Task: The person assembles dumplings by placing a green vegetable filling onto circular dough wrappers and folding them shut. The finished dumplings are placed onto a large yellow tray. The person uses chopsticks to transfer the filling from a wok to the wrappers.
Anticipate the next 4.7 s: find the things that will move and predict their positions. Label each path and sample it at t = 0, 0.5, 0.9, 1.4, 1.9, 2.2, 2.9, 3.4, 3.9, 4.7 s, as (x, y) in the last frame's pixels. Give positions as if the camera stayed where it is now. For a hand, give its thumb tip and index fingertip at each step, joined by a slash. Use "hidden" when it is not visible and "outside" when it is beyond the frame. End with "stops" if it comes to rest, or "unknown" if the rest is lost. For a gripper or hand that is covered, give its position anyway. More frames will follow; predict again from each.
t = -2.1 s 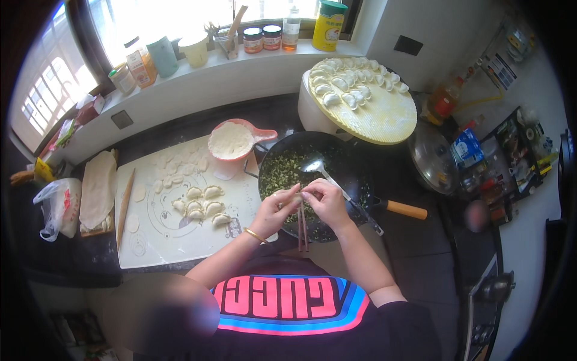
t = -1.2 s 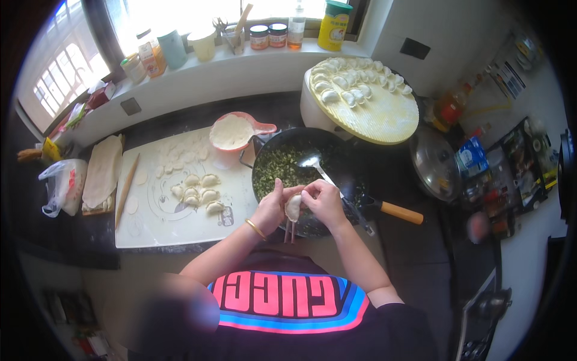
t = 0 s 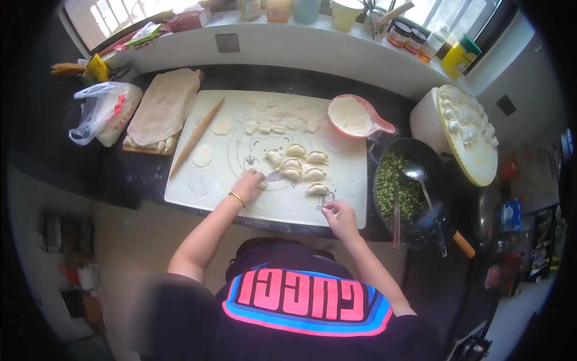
crescent dumpling: (260, 183) (273, 201) (273, 201) (273, 201) (273, 201) (273, 201) (264, 192) (255, 163) (241, 159) (241, 159)
crescent dumpling: (274, 158) (272, 158) (267, 171) (272, 159) (252, 182) (237, 181) (253, 166) (259, 144) stops
crescent dumpling: (296, 151) (296, 151) (296, 151) (296, 151) (296, 151) (296, 151) (296, 151) (296, 151) (296, 151) (280, 147)
left hand: (261, 189)/(266, 183) (273, 181)/(277, 167) (266, 181)/(272, 166) (272, 168)/(272, 155) (255, 189)/(255, 179) (241, 195)/(242, 184) (256, 176)/(260, 167) (249, 164)/(250, 143) (242, 168)/(242, 151) unknown
right hand: (324, 210)/(328, 208) (326, 205)/(335, 199) (329, 205)/(335, 198) (329, 206)/(336, 198) (343, 127)/(345, 118) (347, 121)/(348, 121) (269, 194)/(269, 179) (266, 177)/(262, 169) (273, 161)/(269, 151) (270, 165)/(267, 152)

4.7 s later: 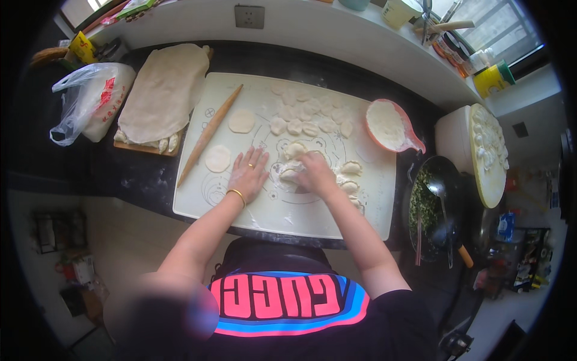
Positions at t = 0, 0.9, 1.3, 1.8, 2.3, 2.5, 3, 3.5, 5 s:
round dough wrapper for a dumpling: (217, 158) (217, 158) (217, 158) (217, 158) (217, 158) (217, 158) (216, 163) (305, 182) (448, 221)
crescent dumpling: hidden (308, 198) (320, 207) stops
crescent dumpling: (349, 187) (349, 187) (336, 184) stops
crescent dumpling: (355, 202) (355, 202) (350, 201) (343, 200) (349, 207) (349, 198) (356, 193) stops
right hand: (301, 173)/(298, 158) (308, 199)/(306, 187) (339, 187)/(339, 176) (344, 205)/(346, 194) (344, 211)/(347, 199) (347, 205)/(350, 194) (357, 197)/(363, 184) (323, 173)/(321, 166) (443, 203)/(439, 200)

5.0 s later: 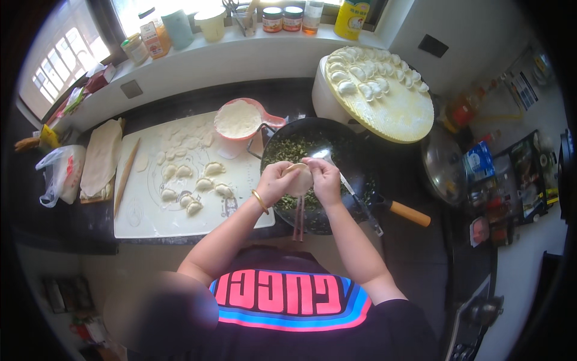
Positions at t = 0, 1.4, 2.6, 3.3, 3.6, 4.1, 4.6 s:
pair of brown chopsticks: (298, 217) (352, 195) (323, 197) (337, 185) (300, 194) (332, 180) (323, 182)
round dough wrapper for a dumpling: (298, 180) (260, 174) (258, 176) (271, 170) (282, 167) (271, 170) (252, 171)
left hand: (299, 170)/(299, 171) (240, 158)/(267, 159) (238, 164)/(262, 160) (250, 148)/(280, 155) (261, 146)/(293, 152) (249, 147)/(279, 155) (229, 151)/(260, 156)
right hand: (309, 163)/(306, 163) (349, 186)/(346, 186) (333, 189)/(330, 192) (353, 182)/(348, 183) (314, 214)/(317, 208) (361, 180)/(355, 180) (342, 176)/(337, 179)

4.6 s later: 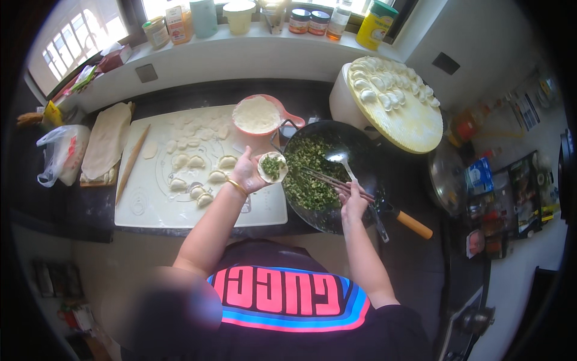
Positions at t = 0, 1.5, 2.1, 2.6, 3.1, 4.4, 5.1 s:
pair of brown chopsticks: (338, 184) (353, 184) (354, 180) (332, 192) (327, 213) stops
round dough wrapper for a dumpling: (272, 167) (302, 174) (302, 174) (289, 171) (303, 176) (309, 168) (317, 164)
left hand: (248, 146)/(279, 153) (288, 140)/(313, 160) (288, 140)/(314, 162) (275, 142)/(300, 159) (289, 143)/(316, 163) (310, 171)/(315, 158) (317, 169)/(322, 155)
right hand: (356, 180)/(350, 182) (379, 179)/(371, 183) (378, 175)/(370, 179) (338, 204)/(336, 200) (312, 194)/(312, 189) (335, 169)/(332, 163) (332, 168)/(332, 166)

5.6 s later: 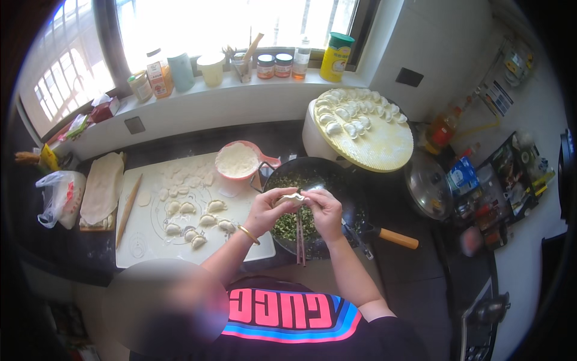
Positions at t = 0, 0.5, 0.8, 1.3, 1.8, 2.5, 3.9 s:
left hand: (292, 204)/(296, 190) (295, 209)/(297, 191) (299, 213)/(299, 190) (300, 214)/(300, 185) (297, 207)/(296, 191) (295, 209)/(294, 187) (294, 209)/(287, 175)
right hand: (305, 200)/(305, 195) (307, 199)/(307, 197) (306, 199)/(306, 195) (301, 202)/(301, 199) (302, 196)/(302, 193) (298, 193)/(296, 189) (293, 195)/(294, 191)

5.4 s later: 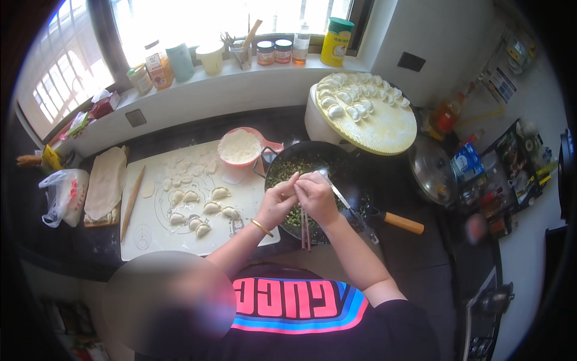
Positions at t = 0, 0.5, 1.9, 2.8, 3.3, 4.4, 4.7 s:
round dough wrapper for a dumpling: (297, 189) (299, 192) (305, 209) (181, 233) (175, 213) (186, 215) (193, 206)
left hand: (299, 196)/(299, 177) (299, 199)/(299, 178) (309, 216)/(307, 194) (187, 239)/(185, 229) (174, 219)/(173, 207) (179, 228)/(180, 218) (186, 229)/(188, 221)
right hand: (299, 186)/(299, 184) (304, 190)/(304, 188) (311, 200)/(310, 200) (226, 233)/(230, 232) (218, 233)/(220, 229) (191, 219)/(188, 211) (193, 198)/(191, 199)

